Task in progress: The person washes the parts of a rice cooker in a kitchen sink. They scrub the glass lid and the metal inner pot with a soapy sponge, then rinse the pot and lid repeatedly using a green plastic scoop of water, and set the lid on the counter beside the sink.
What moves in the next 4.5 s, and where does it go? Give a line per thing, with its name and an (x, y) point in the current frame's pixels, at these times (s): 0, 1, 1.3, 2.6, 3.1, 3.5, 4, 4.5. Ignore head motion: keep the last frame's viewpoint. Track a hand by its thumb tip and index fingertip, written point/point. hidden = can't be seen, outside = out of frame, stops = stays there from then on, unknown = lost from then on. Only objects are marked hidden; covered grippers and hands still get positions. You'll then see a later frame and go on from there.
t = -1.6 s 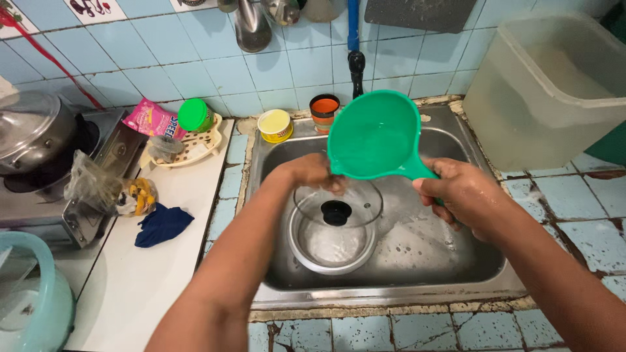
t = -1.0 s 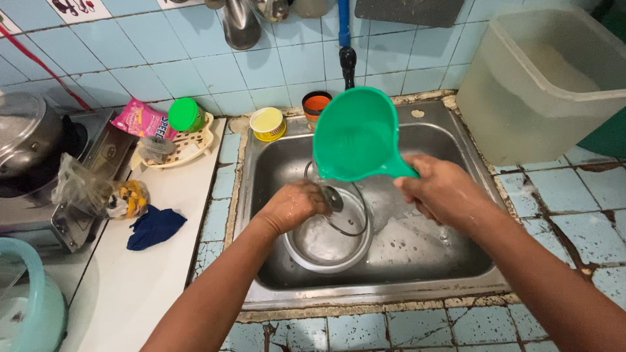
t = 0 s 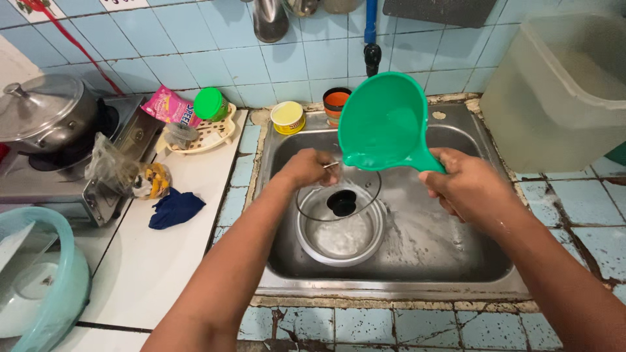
green plastic water scoop: (385, 124) (383, 145) (391, 164) (366, 172) (369, 178) (443, 160) (590, 221) (575, 232)
glass lid with black knob: (339, 195) (337, 201) (322, 208) (158, 267) (147, 270) (147, 271) (145, 265) (145, 265)
left hand: (328, 179)/(334, 173) (319, 173)/(318, 173) (293, 191)/(293, 192) (159, 287)/(175, 268) (168, 284)/(160, 256) (192, 282)/(162, 255) (223, 262)/(172, 231) (302, 237)/(288, 193)
right hand: (419, 175)/(422, 158) (419, 194)/(424, 177) (424, 205)/(423, 200) (396, 206)/(398, 212) (399, 212)/(396, 210) (462, 207)/(451, 215) (586, 257)/(573, 254) (471, 257)/(471, 253)

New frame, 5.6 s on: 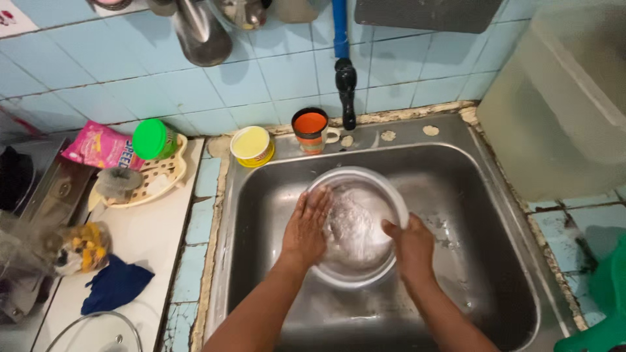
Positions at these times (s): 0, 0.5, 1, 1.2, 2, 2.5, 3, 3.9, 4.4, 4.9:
green plastic water scoop: (610, 298) (610, 298) (610, 298) (610, 298) (610, 298) (610, 298) (610, 298) (610, 298) (610, 298) outside
metal rice cooker inner pot: (352, 227) (372, 224) (297, 198) (307, 197) (496, 219) (452, 191) (336, 223) (434, 167) (407, 170) (400, 198)
left hand: (326, 233)/(330, 201) (319, 275)/(330, 256) (253, 226)/(258, 198) (257, 225)/(266, 198) (389, 199)/(389, 179) (360, 202)/(361, 187) (383, 232)/(379, 218) (445, 119)/(436, 116) (396, 131)/(386, 132) (387, 164)/(379, 164)
right hand: (383, 222)/(387, 221) (394, 208)/(406, 224) (313, 194)/(322, 200) (335, 188)/(339, 190) (526, 229)/(542, 224) (486, 196)/(499, 199) (382, 209)/(385, 218) (474, 151)/(467, 146) (453, 202)/(448, 188) outside

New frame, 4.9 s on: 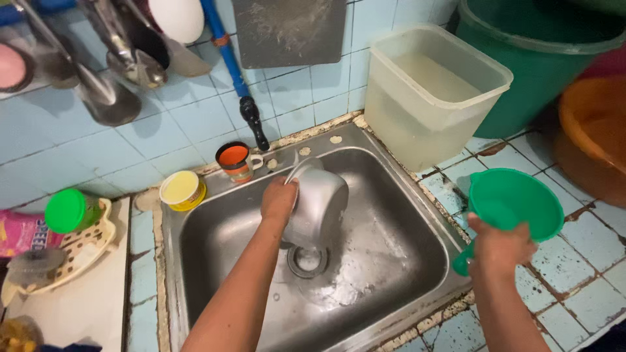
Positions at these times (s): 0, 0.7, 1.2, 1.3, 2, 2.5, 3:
green plastic water scoop: (513, 206) (441, 176) (438, 162) (464, 173) (541, 198) stops
metal rice cooker inner pot: (316, 205) (332, 204) (343, 201) (340, 205) (332, 220) (329, 219) (316, 232)
left hand: (295, 181)/(291, 183) (330, 161)/(324, 160) (344, 157)/(340, 156) (338, 156)/(332, 159) (308, 175)/(308, 182) (303, 177)/(304, 189) (303, 189)/(300, 194)
right hand: (473, 212)/(524, 212) (431, 227)/(435, 228) (440, 202)/(439, 208) (469, 208)/(462, 216) (475, 264)/(470, 249) (405, 201)/(417, 186) (492, 261)/(479, 251)

